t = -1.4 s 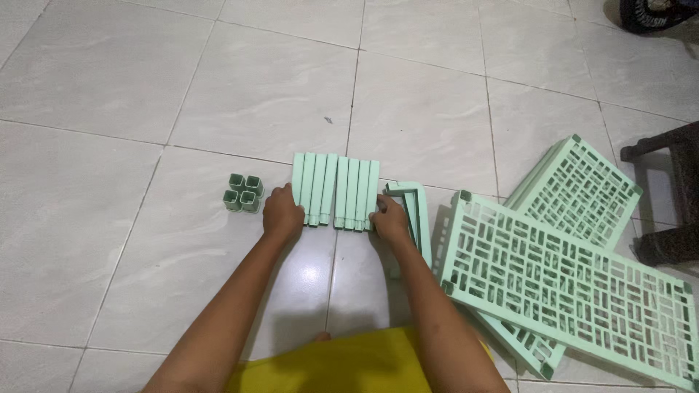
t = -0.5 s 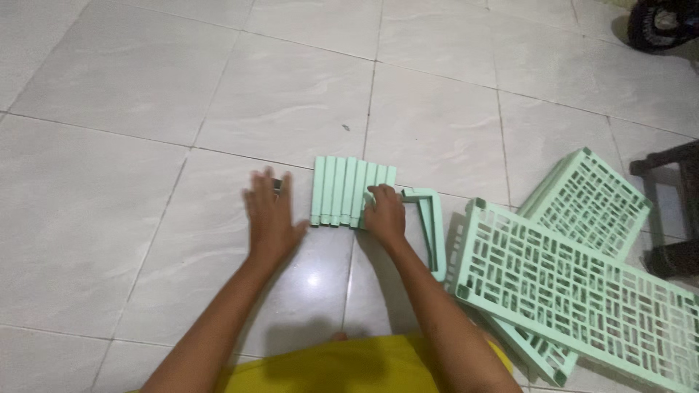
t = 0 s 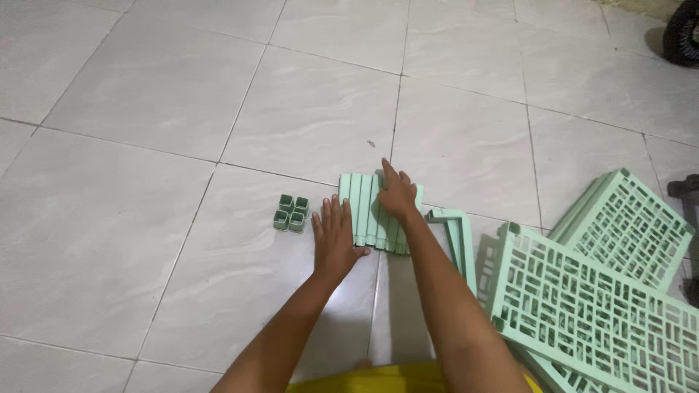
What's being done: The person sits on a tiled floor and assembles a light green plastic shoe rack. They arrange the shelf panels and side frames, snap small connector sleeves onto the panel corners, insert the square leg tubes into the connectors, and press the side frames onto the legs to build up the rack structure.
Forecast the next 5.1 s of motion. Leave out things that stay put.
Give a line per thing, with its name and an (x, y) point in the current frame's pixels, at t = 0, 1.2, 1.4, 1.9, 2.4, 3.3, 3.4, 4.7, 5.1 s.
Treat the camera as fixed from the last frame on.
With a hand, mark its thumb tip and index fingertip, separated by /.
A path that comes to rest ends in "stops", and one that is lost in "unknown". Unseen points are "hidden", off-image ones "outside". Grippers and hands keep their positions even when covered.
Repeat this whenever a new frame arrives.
cluster of short green connector sleeves: (289, 211) (289, 211) (302, 206) (304, 193) stops
short green square connector sleeve: (297, 222) (297, 222) (313, 217) (314, 207) stops
light green U-shaped side frame: (467, 249) (467, 249) (467, 249) (467, 249) (470, 258) (511, 255) (518, 250) (468, 248) (462, 248)
left hand: (369, 253)/(343, 202) (297, 239)/(266, 195) (308, 228)/(285, 188) (309, 223)/(286, 182) (393, 252)/(398, 220) (429, 214)/(437, 232) (440, 240)/(444, 244) (436, 307)/(434, 275) (422, 285)/(430, 270)
right hand: (384, 193)/(385, 160) (423, 257)/(422, 238) (444, 260)/(447, 239) (471, 259)/(487, 235) (457, 260)/(466, 262) (500, 242)/(520, 225) (507, 240)/(513, 226) (446, 249)/(459, 245) (453, 264)/(448, 258)

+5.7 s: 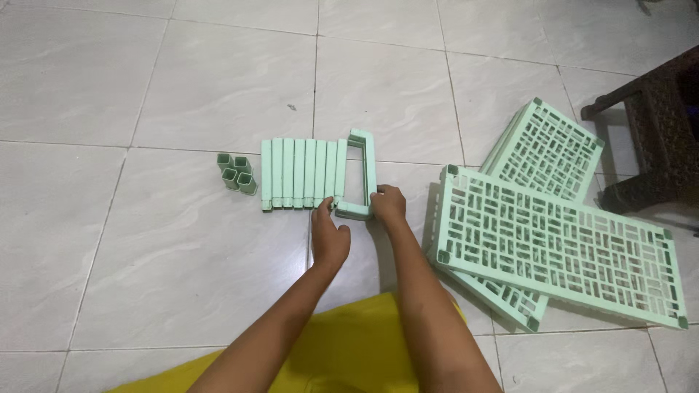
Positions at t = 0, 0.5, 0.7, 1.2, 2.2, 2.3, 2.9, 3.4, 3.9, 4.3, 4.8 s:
light green lattice shelf panel: (558, 246) (558, 246) (558, 246) (563, 236) (513, 184) (484, 163) (454, 150) (455, 159) (453, 152) (466, 258) (466, 258)
light green lattice shelf panel: (546, 160) (546, 160) (546, 160) (546, 160) (546, 160) (546, 160) (546, 160) (546, 160) (546, 160) (546, 160) (572, 203)
left hand: (341, 228)/(330, 198) (380, 212)/(368, 184) (421, 212)/(403, 196) (459, 220)/(442, 204) (404, 195)/(409, 203) (387, 192)/(392, 199) (394, 209)/(393, 210) (401, 248)/(391, 252) (396, 240)/(380, 240) (508, 264)/(497, 253) (536, 297)/(519, 283)
right hand: (374, 195)/(376, 190) (423, 186)/(421, 179) (482, 232)/(471, 227) (512, 279)/(493, 275) (518, 244)/(511, 227) (499, 218)/(488, 208) (465, 211)/(464, 207) (484, 227)/(493, 204) (497, 224)/(497, 202) (628, 271)/(636, 258) (611, 308)/(614, 303)

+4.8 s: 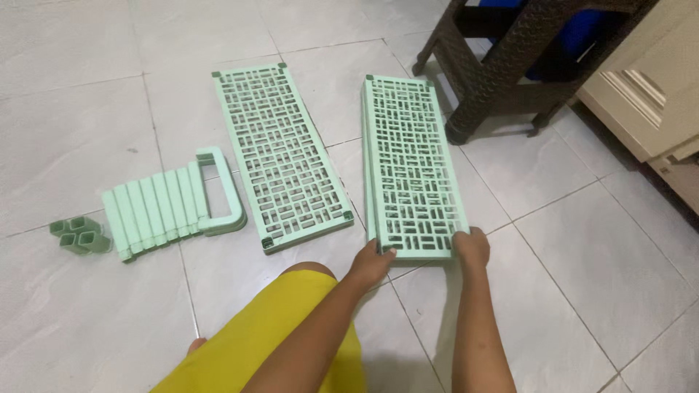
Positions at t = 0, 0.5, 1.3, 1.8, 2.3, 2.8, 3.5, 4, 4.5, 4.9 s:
light green lattice shelf panel: (412, 162) (398, 142) (248, 134) (241, 138) (248, 140) (251, 136) (264, 133) stops
light green lattice shelf panel: (370, 175) (370, 175) (370, 175) (370, 175) (370, 175) (370, 175) (370, 175) (405, 160) (395, 158) (316, 115)
left hand: (394, 250)/(385, 243) (373, 236)/(366, 222) (262, 232)/(256, 219) (262, 236)/(259, 225) (263, 240)/(259, 228) (263, 236)/(257, 223) (320, 198)/(303, 184) (369, 225)/(364, 223) (373, 238)/(367, 226) (285, 206)/(282, 189)
right hand: (460, 237)/(465, 232) (456, 217)/(451, 222) (347, 196)/(347, 189) (339, 197)/(338, 190) (345, 202)/(347, 194) (344, 199)/(346, 191) (397, 191)/(399, 178) (456, 229)/(461, 221) (449, 216)/(450, 221) (380, 172)/(383, 172)

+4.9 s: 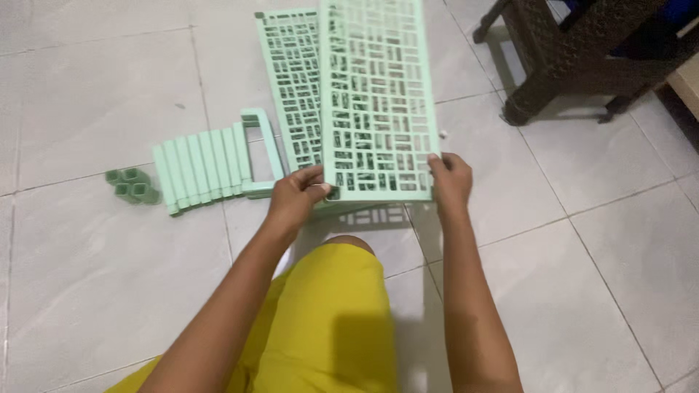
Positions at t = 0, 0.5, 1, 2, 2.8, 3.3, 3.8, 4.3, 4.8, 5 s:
light green lattice shelf panel: (297, 98) (297, 98) (297, 98) (297, 98) (297, 98) (297, 98) (297, 98) (297, 98) (297, 98) (331, 228)
light green lattice shelf panel: (376, 87) (318, 92) (314, 93) (306, 127) (306, 127) (306, 127) (306, 127) (315, 103) stops
left hand: (327, 187)/(323, 168) (297, 198)/(292, 184) (296, 196)/(290, 181) (260, 203)/(259, 192) (27, 354)/(43, 324) (62, 346)/(73, 319) (248, 233)/(253, 220) (301, 205)/(292, 197) (306, 217)/(296, 200) (306, 215)/(295, 199)
right hand: (432, 157)/(434, 156) (389, 151)/(391, 151) (390, 151)/(389, 152) (378, 151)/(382, 140) (168, 279)/(169, 262) (211, 259)/(213, 243) (346, 184)/(346, 173) (399, 167)/(410, 159) (392, 168)/(397, 183) (394, 168)/(395, 182)

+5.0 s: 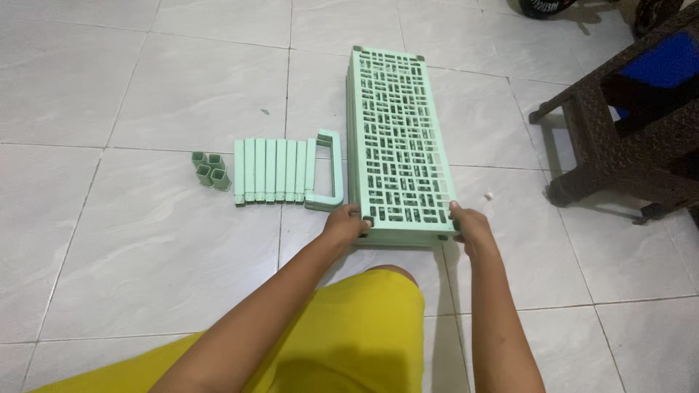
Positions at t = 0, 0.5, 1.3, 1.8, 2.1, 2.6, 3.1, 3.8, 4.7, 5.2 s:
light green lattice shelf panel: (398, 243) (400, 247) (405, 256) (379, 174) (408, 193) (410, 178) (426, 220) (492, 286) (445, 314) (445, 314)
light green lattice shelf panel: (401, 237) (404, 241) (411, 249) (385, 170) (412, 187) (413, 173) (430, 214) (496, 280) (501, 282) (501, 282)
light green lattice shelf panel: (400, 136) (401, 136) (410, 144) (430, 147) (450, 167) (459, 167) (469, 196) (519, 241) (518, 243) (526, 224)
left hand: (368, 225)/(359, 210) (372, 227)/(363, 212) (385, 234)/(377, 218) (418, 241)/(419, 233) (408, 221)/(410, 216) (399, 216)/(404, 212) (373, 207)/(375, 199) (403, 196)/(400, 199) (401, 209)/(398, 205) (381, 213)/(383, 203)
right hand: (452, 203)/(448, 217) (459, 209)/(442, 211) (489, 219)/(464, 212) (464, 228)/(462, 216) (515, 253)/(522, 252) (429, 206)/(437, 188) (458, 238)/(454, 220) (432, 252)/(435, 241) (463, 261)/(449, 257) (508, 265)/(502, 254)

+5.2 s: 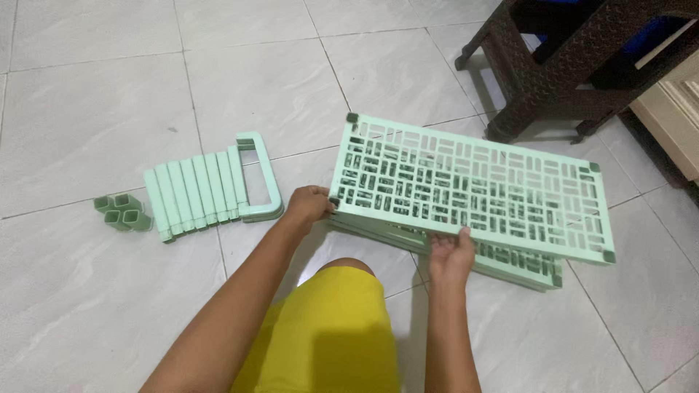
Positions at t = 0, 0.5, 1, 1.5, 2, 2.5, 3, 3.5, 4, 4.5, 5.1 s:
short green square connector sleeve: (135, 219) (135, 219) (135, 219) (135, 219) (135, 219) (135, 219) (135, 219) (135, 219) (135, 219) (135, 228) outside
light green lattice shelf panel: (472, 187) (386, 165) (138, 255) (83, 323) (32, 374) (64, 388) (63, 371) (78, 353) (56, 367) stops
left hand: (331, 207)/(331, 195) (236, 226)/(230, 207) outside outside outside outside outside outside (52, 389)/(8, 374) (55, 389)/(7, 374) outside
right hand: (466, 230)/(458, 220) (455, 215)/(432, 204) (362, 215)/(337, 207) (300, 217)/(295, 219) (297, 222)/(282, 219) (285, 260)/(278, 251) (268, 284)/(263, 270) (264, 276)/(269, 255) (150, 247)/(155, 215) (134, 232)/(149, 216) (7, 370)/(23, 357)

